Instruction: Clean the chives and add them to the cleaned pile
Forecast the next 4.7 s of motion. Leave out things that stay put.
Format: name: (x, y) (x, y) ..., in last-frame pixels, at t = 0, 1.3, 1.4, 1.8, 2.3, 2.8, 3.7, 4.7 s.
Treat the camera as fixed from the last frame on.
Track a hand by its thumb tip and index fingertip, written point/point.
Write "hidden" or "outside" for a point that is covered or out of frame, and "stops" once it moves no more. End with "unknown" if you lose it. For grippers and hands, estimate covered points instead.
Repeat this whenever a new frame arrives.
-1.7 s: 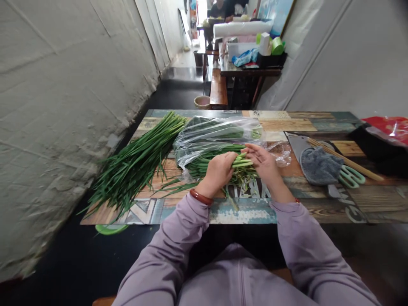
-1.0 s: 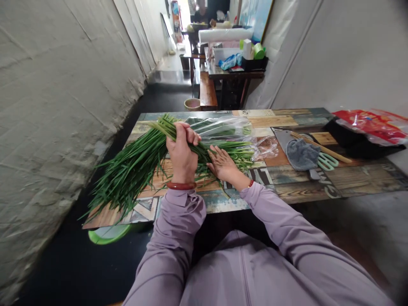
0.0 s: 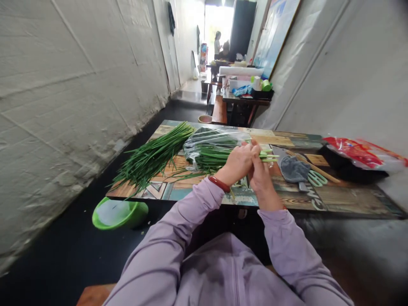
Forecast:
bunch of green chives: (235, 156) (242, 145) (227, 152) (195, 172) (154, 152) (159, 151) (159, 151) hidden
left hand: (256, 155)/(258, 156) (224, 162)/(227, 148) (238, 169)/(245, 153) (213, 167)/(219, 162) (168, 141)/(168, 137) (184, 149)/(173, 132) (188, 147)/(185, 132) (227, 176)/(230, 168)
right hand: (255, 153)/(249, 142) (294, 150)/(286, 148) (279, 149)/(271, 148) (248, 150)/(238, 151) (204, 177)/(201, 175) (204, 178)/(201, 179) (203, 181)/(199, 179) (249, 177)/(245, 176)

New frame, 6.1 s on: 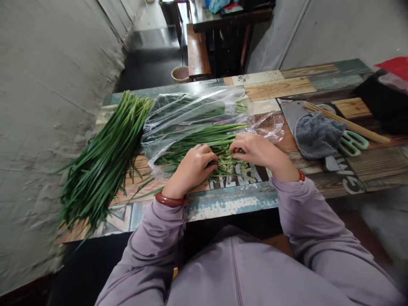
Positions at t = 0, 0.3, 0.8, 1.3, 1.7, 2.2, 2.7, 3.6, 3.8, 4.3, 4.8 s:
small bunch of green chives: hidden hidden hidden hidden hidden hidden (194, 149) (196, 150) (192, 147) (179, 144) (193, 154)
left hand: (217, 164)/(217, 163) (215, 159)/(213, 164) (216, 158)/(220, 155) (217, 158)/(220, 154) (227, 187)/(230, 158) (224, 161)/(224, 153) (207, 146)/(211, 139) (208, 147)/(210, 149) (200, 143)/(202, 146) (190, 137)/(192, 137) (210, 148)/(210, 152)
right hand: (234, 153)/(232, 155) (232, 147)/(233, 151) (243, 127)/(239, 127) (245, 122)/(241, 124) (241, 125)/(238, 128) (238, 139)/(237, 138) (232, 131)/(231, 141) (229, 138)/(228, 125) (239, 129)/(240, 125) (231, 141)/(236, 138) (222, 142)/(221, 141)

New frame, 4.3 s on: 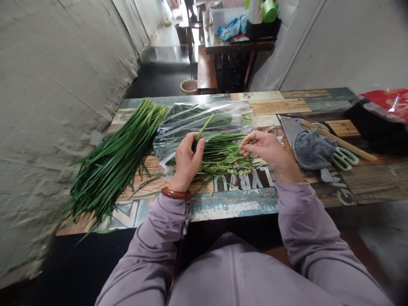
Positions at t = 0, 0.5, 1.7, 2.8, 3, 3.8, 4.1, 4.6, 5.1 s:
small bunch of green chives: (193, 146) (202, 157) (201, 157) (202, 159) (202, 157) (202, 156) (201, 153) (199, 153) (204, 157)
left hand: (202, 141)/(204, 142) (219, 153)/(217, 157) (212, 154)/(211, 158) (214, 157)/(214, 159) (213, 154)/(213, 154) (213, 152)/(216, 148) (213, 149)/(212, 146) (212, 146)/(215, 145) (222, 154)/(223, 150)
right hand: (239, 148)/(242, 146) (230, 148)/(229, 147) (235, 151)/(236, 146) (257, 130)/(254, 139) (242, 148)/(244, 148) (259, 129)/(254, 131) (247, 142)/(244, 142) (246, 138)/(245, 140) (235, 142)/(234, 146)

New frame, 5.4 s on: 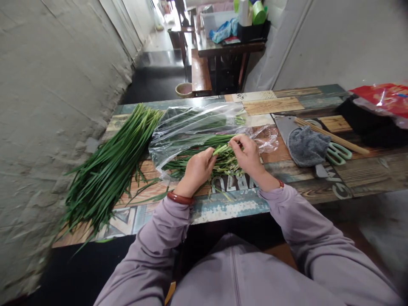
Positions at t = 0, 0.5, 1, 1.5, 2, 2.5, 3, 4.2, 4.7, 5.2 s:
left hand: (215, 156)/(213, 163) (214, 155)/(206, 162) (214, 154)/(208, 163) (213, 153)/(211, 162) (215, 155)/(213, 161) (216, 156)/(213, 161) (215, 156)/(210, 162) (210, 159)/(213, 153) stops
right hand: (232, 140)/(232, 145) (225, 148)/(224, 143) (230, 140)/(231, 143) (224, 149)/(224, 147) (224, 145)/(225, 146) (221, 154)/(224, 144) (243, 141)/(246, 133) (250, 129)/(248, 142) (231, 143)/(232, 146) (233, 145)/(232, 140)

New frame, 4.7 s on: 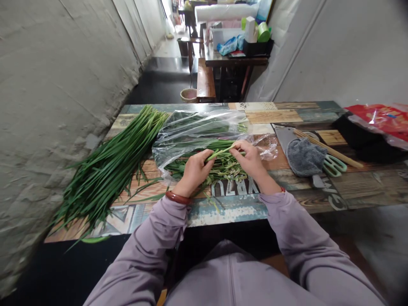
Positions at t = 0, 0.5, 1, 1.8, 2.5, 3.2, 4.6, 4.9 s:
left hand: (214, 157)/(215, 160) (213, 161)/(216, 157) (215, 163)/(217, 162) (214, 163)/(217, 161) (219, 161)/(213, 169) (219, 161)/(216, 167) (212, 151)/(213, 154) (212, 152)/(213, 155)
right hand: (233, 149)/(234, 151) (235, 150)/(235, 146) (230, 148)/(229, 152) (226, 154)/(228, 159) (223, 155)/(223, 158) (226, 153)/(225, 158) (252, 143)/(248, 147) (244, 153)/(243, 152)

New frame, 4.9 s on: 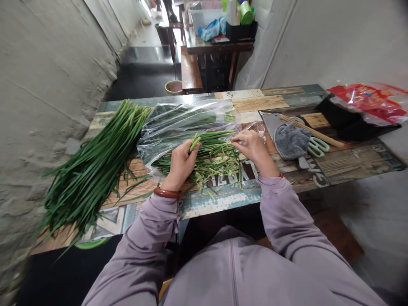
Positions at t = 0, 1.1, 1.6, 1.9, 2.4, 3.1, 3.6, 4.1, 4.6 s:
small bunch of green chives: (184, 155) (187, 157) (188, 158) (188, 157) (189, 158) (184, 158) (191, 160) (194, 161) (185, 155)
left hand: (199, 145)/(201, 148) (208, 153)/(208, 152) (208, 152)/(206, 157) (208, 152)/(206, 155) (209, 154)/(206, 160) (201, 146)/(202, 152) (210, 152)/(210, 156) (208, 158)/(212, 153) (197, 146)/(199, 145)
right hand: (233, 143)/(232, 143) (230, 146)/(229, 142) (223, 150)/(229, 138) (238, 146)/(238, 141) (220, 147)/(219, 152) (222, 142)/(220, 142) (217, 148)/(215, 147) (216, 146)/(217, 146) (251, 130)/(243, 133)

